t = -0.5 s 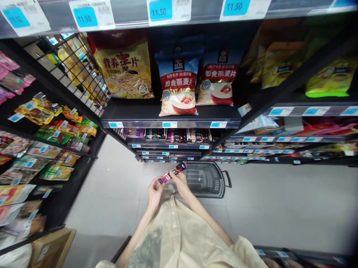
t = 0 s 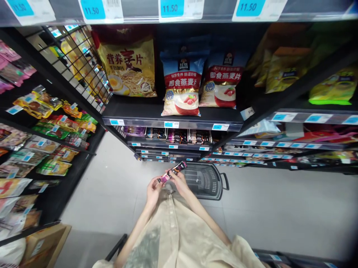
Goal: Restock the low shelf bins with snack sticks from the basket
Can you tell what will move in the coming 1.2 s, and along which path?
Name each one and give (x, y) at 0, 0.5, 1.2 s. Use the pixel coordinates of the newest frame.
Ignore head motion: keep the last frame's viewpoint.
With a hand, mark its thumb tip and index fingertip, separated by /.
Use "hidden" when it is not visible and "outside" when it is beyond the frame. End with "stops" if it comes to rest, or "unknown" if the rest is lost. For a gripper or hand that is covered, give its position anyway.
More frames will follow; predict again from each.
purple and black snack stick packet: (172, 173) (172, 166) hidden
left hand: (163, 182)/(161, 178) (157, 187)/(154, 181) (144, 199)/(143, 197)

